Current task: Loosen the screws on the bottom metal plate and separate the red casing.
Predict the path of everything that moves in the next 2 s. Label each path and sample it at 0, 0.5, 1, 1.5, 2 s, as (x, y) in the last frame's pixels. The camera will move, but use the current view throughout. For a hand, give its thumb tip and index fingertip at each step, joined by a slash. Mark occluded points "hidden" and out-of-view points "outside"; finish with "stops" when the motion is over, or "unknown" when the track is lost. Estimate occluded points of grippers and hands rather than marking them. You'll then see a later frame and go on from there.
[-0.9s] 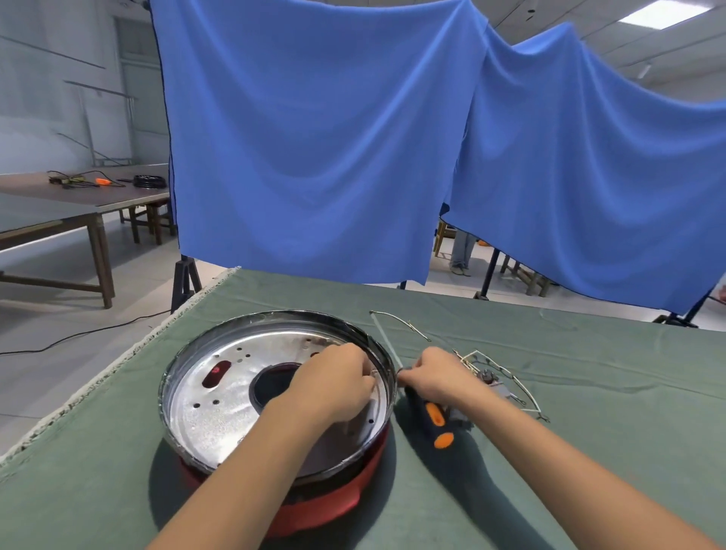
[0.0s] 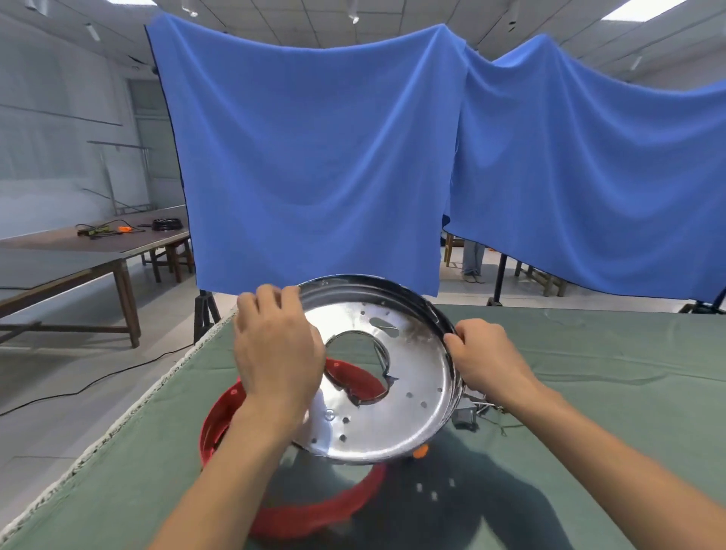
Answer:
round metal plate with black rim: (363, 369) (428, 385) (459, 367) (504, 391) (555, 403)
red plastic ring casing: (293, 448) (293, 448) (293, 448) (302, 449) (289, 388)
left hand: (299, 323)/(291, 298) (341, 354)/(354, 370) (368, 346)/(383, 362) (370, 472)/(360, 460) (327, 446)/(329, 428)
right hand: (454, 334)/(469, 353) (498, 338)/(518, 339) (424, 436)/(431, 430) (445, 428)/(458, 421) (483, 415)/(496, 419)

